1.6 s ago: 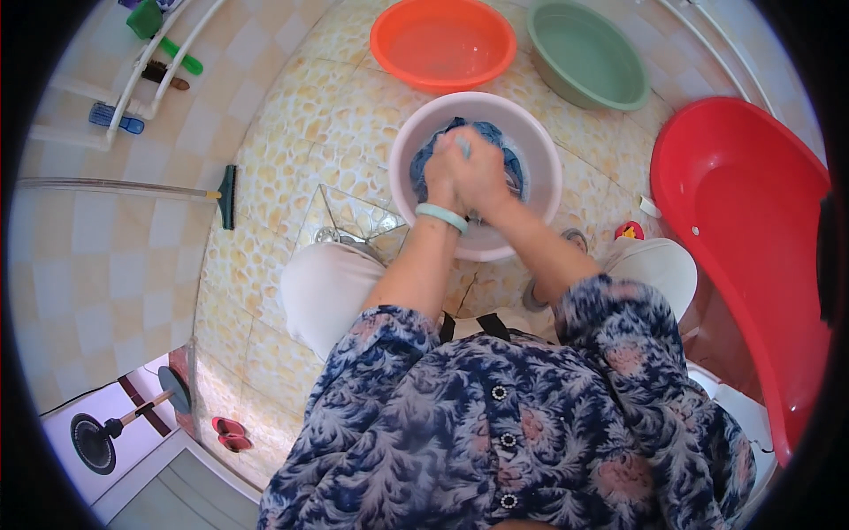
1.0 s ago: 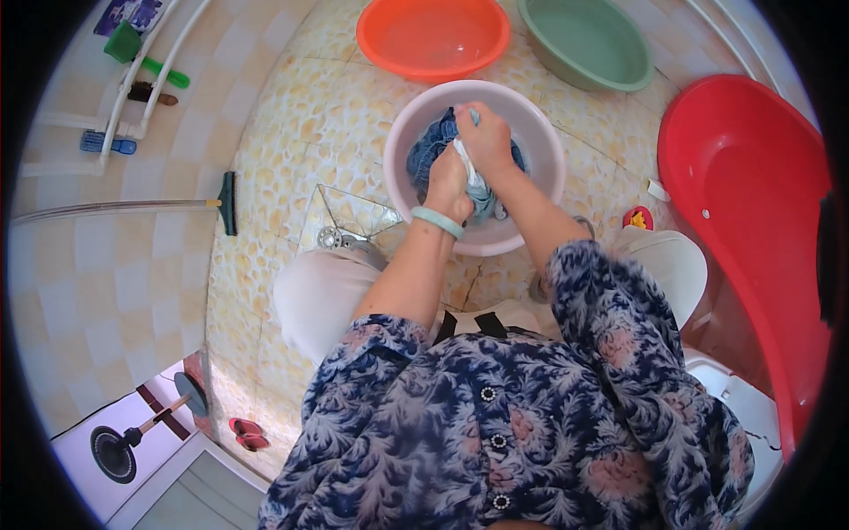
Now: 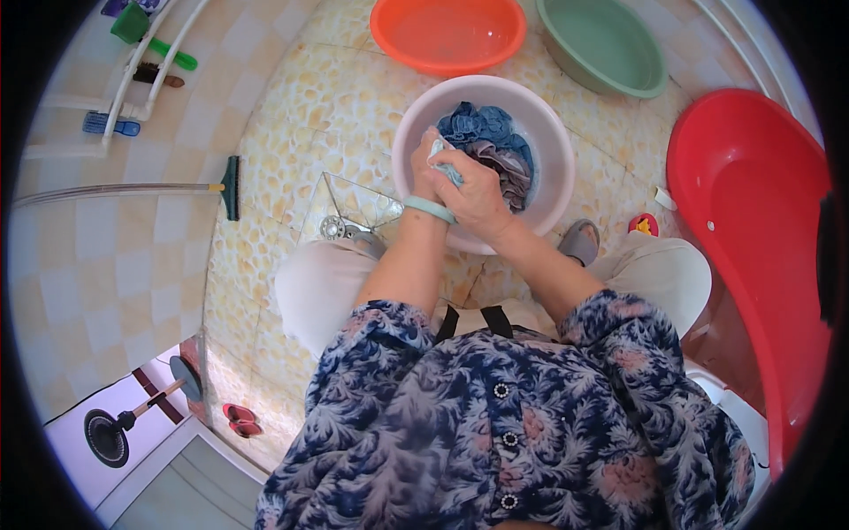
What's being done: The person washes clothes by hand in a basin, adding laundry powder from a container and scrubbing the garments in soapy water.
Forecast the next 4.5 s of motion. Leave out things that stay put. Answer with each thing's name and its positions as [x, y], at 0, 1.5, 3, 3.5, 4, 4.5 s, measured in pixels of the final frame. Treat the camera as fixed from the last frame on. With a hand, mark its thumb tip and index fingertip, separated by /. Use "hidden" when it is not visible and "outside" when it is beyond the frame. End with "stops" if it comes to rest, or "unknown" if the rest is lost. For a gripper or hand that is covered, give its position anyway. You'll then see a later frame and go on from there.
light blue underwear: [446, 166] [482, 175] [477, 189] [476, 158] [500, 140] [458, 144]
left hand: [439, 132]/[454, 137] [465, 120]/[489, 127] [463, 130]/[478, 135] [460, 122]/[474, 117] [447, 141]/[439, 146] [436, 128]/[464, 132]
right hand: [443, 159]/[448, 151] [468, 118]/[472, 121] [458, 122]/[461, 121] [492, 99]/[484, 118] [523, 69]/[510, 88] [442, 168]/[452, 169]

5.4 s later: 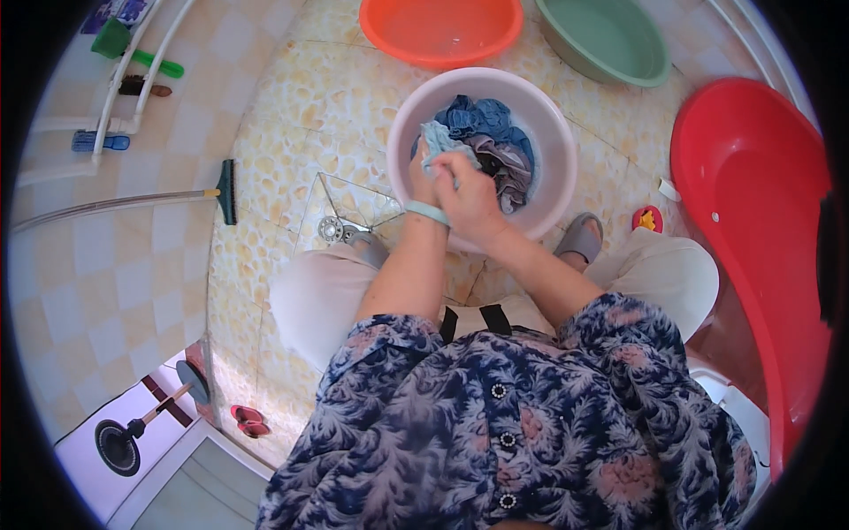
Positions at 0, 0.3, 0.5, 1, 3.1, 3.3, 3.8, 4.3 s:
light blue underwear: [444, 146] [464, 151] [444, 141] [471, 157] [484, 148] [494, 149] [436, 144] [455, 144]
left hand: [440, 139]/[455, 139] [455, 131]/[470, 129] [447, 138]/[463, 138] [460, 131]/[474, 133] [464, 116]/[491, 115] [465, 122]/[494, 119] [437, 140]/[451, 136] [450, 127]/[469, 133]
right hand: [447, 154]/[449, 151] [473, 120]/[473, 119] [445, 145]/[447, 140] [466, 117]/[467, 115] [518, 122]/[495, 126] [529, 115]/[511, 110] [436, 167]/[445, 163] [452, 140]/[465, 141]

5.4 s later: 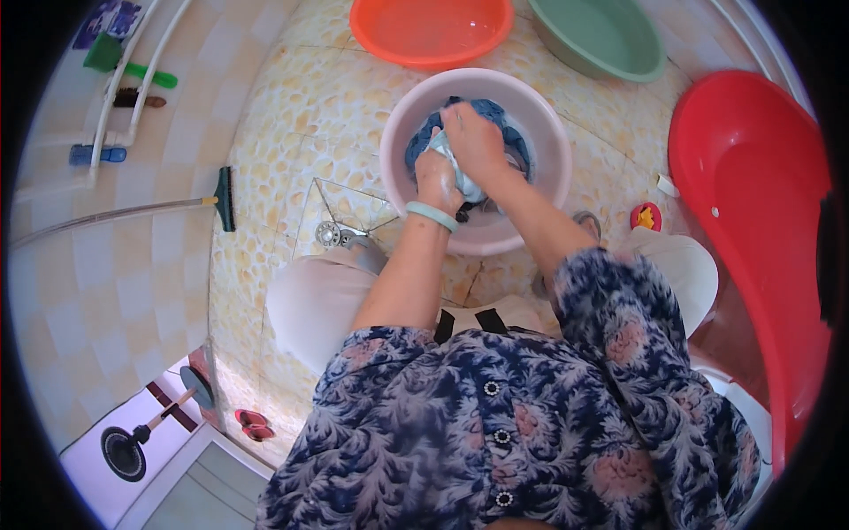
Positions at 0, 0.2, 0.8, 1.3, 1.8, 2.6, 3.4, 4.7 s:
light blue underwear: [452, 164] [442, 151] [461, 162] [452, 153] [474, 127] [452, 150] [461, 156] [455, 161]
left hand: [441, 130]/[453, 129] [431, 140]/[444, 144] [442, 129]/[460, 128] [430, 120]/[443, 116] [421, 134]/[444, 140] [429, 126]/[451, 121] [446, 127]/[462, 125] [445, 139]/[462, 137]
right hand: [445, 121]/[449, 118] [430, 142]/[434, 136] [458, 117]/[458, 116] [472, 107]/[472, 108] [490, 59]/[476, 73] [446, 125]/[451, 124] [458, 105]/[459, 106] [453, 123]/[452, 120]

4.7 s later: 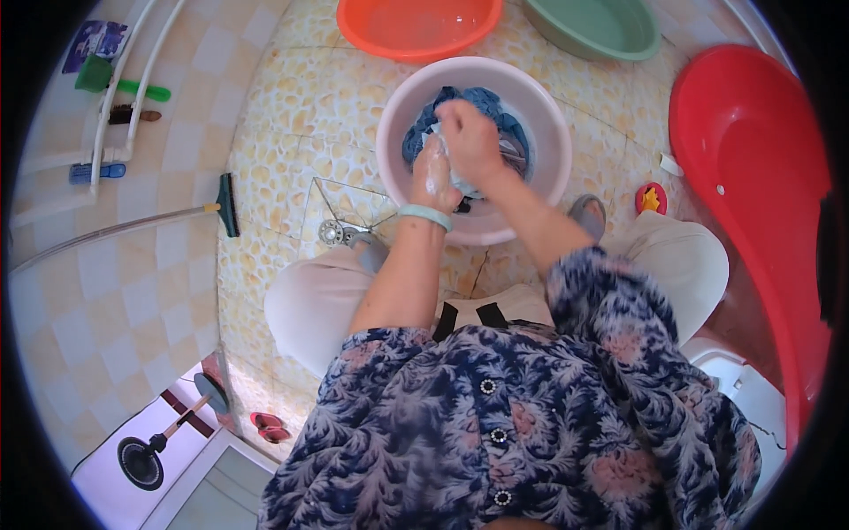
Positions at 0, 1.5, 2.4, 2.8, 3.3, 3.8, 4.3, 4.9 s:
light blue underwear: [447, 152] [481, 115] [463, 103] [461, 69] [432, 145] [444, 130] [427, 166] [463, 146]
left hand: [436, 132]/[453, 128] [427, 95]/[453, 96] [435, 128]/[436, 122] [410, 130]/[429, 131] [418, 117]/[450, 115] [439, 124]/[455, 124] [425, 137]/[449, 136] [449, 136]/[466, 136]
right hand: [442, 114]/[441, 112] [527, 65]/[518, 77] [492, 83]/[472, 79] [486, 27]/[453, 26] [442, 127]/[444, 115] [455, 128]/[447, 116] [424, 176]/[423, 154] [471, 115]/[468, 109]

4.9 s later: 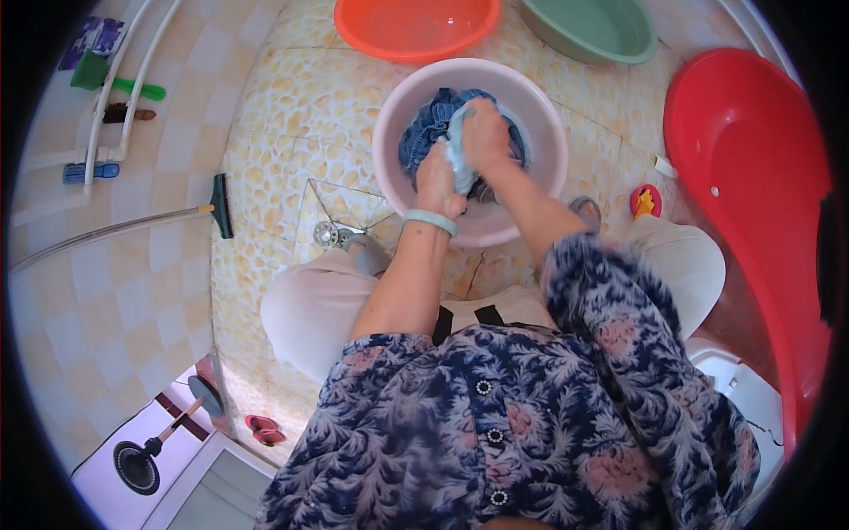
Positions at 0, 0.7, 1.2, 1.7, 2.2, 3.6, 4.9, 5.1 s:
light blue underwear: [458, 148] [458, 146] [457, 153] [461, 149] [476, 140] [431, 173] [461, 150] [472, 142]
left hand: [444, 138]/[461, 138] [438, 134]/[454, 129] [435, 127]/[453, 123] [436, 126]/[451, 124] [446, 126]/[460, 125] [417, 134]/[433, 142] [456, 135]/[460, 119] [454, 136]/[457, 124]
right hand: [466, 117]/[463, 111] [461, 112]/[450, 106] [442, 106]/[448, 117] [466, 107]/[462, 106] [493, 89]/[480, 94] [433, 152]/[434, 148] [482, 105]/[482, 113] [493, 102]/[491, 105]

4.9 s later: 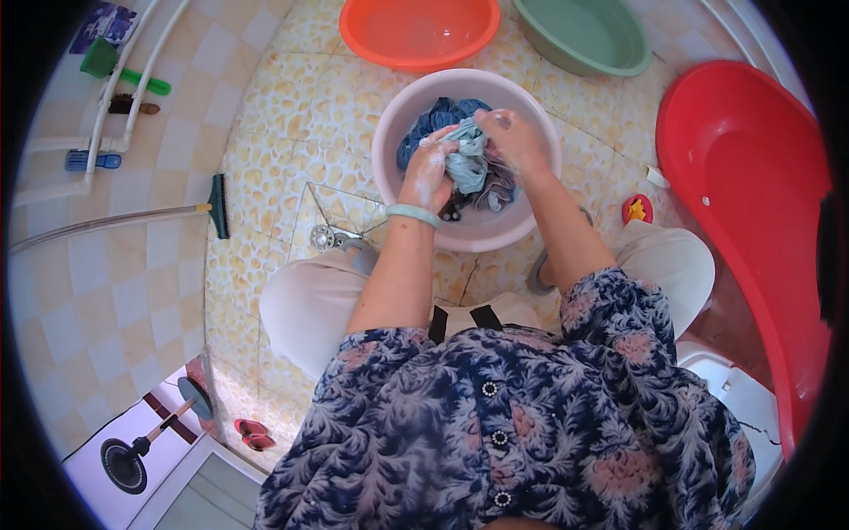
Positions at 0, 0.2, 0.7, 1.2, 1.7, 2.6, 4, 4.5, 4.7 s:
light blue underwear: [466, 155] [476, 148] [468, 117] [488, 103] [474, 123] [472, 151] [488, 145] [465, 158] [484, 187]
left hand: [462, 140]/[465, 125] [460, 141]/[462, 130] [424, 127]/[431, 125] [462, 127]/[459, 116] [440, 117]/[444, 114] [432, 119]/[445, 116] [465, 113]/[476, 116] [432, 111]/[457, 120] [458, 126]/[480, 139]
right hand: [487, 112]/[486, 121] [498, 110]/[496, 114] [499, 85]/[497, 79] [498, 65]/[486, 46] [521, 57]/[512, 49] [516, 101]/[505, 101] [518, 92]/[503, 96] [471, 112]/[468, 120] [447, 124]/[457, 125]

